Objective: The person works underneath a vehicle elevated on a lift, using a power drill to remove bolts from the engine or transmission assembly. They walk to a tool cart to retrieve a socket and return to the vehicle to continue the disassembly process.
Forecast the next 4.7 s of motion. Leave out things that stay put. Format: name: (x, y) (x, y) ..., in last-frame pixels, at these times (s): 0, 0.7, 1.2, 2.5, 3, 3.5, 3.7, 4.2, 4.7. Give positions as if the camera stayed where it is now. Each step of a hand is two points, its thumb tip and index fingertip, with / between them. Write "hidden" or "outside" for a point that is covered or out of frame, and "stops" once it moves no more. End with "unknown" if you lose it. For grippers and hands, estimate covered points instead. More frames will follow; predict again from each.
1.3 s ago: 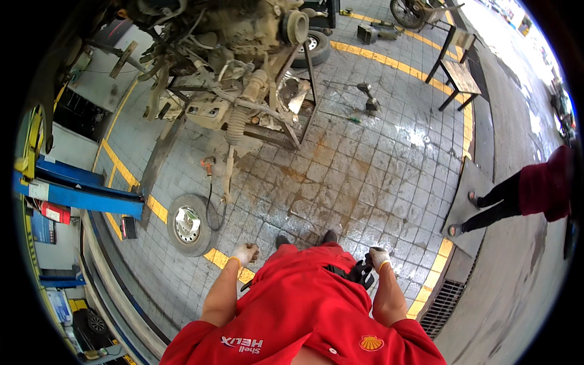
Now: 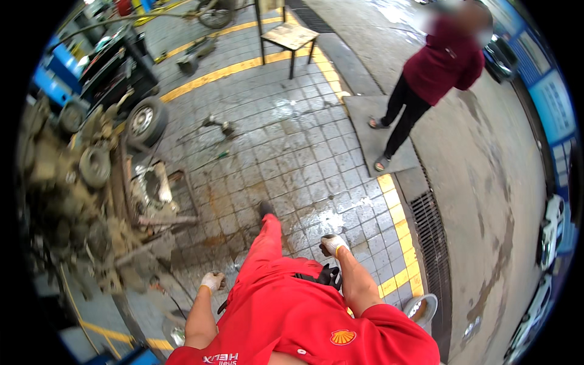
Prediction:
cordless impact wrench: (215, 124) (215, 124) (215, 124) (218, 127) (252, 114) (317, 104) (319, 97) (293, 76) (247, 76)
long metal socket extension bar: (185, 136) (185, 136) (185, 136) (189, 129) (224, 105) (260, 90) (230, 91) (178, 145) (138, 214)
left hand: (224, 272)/(225, 274) (226, 168)/(225, 170) (206, 155)/(206, 158) (212, 121)/(213, 123) (247, 108)/(245, 112) (287, 86)/(277, 76) (276, 79)/(276, 71) (228, 85)/(224, 77) (161, 137)/(151, 143)
right hand: (321, 238)/(319, 241) (382, 108)/(362, 102) (391, 18)/(380, 14) (301, 182)/(301, 187) (264, 117)/(265, 107) (310, 106)/(312, 98) (310, 99)/(308, 93) (281, 92)/(276, 85) (242, 94)/(238, 93)

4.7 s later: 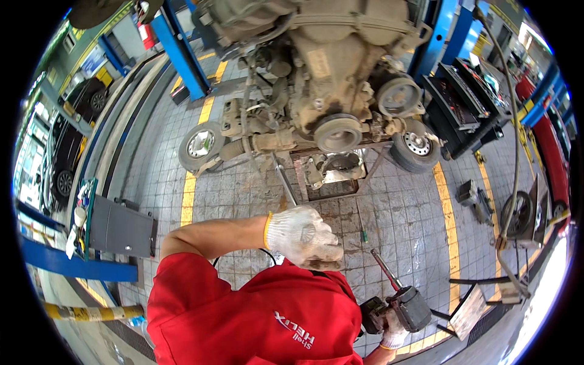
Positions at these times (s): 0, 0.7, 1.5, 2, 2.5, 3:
cordless impact wrench: (407, 309) (387, 280) (357, 300) (340, 309) (305, 299) (253, 279)
long metal socket extension bar: (286, 182) (266, 130) (228, 148) hidden hidden hidden
left hand: (334, 262)/(331, 249) (300, 188)/(300, 181) (234, 166)/(234, 152) (244, 153)/(250, 144) (252, 159)/(256, 149) (256, 159)/(262, 140)
right hand: (388, 306)/(390, 302) (367, 277)/(370, 269) (334, 301)/(343, 293) (318, 304)/(324, 297) (282, 288)/(292, 284) (237, 268)/(246, 264)

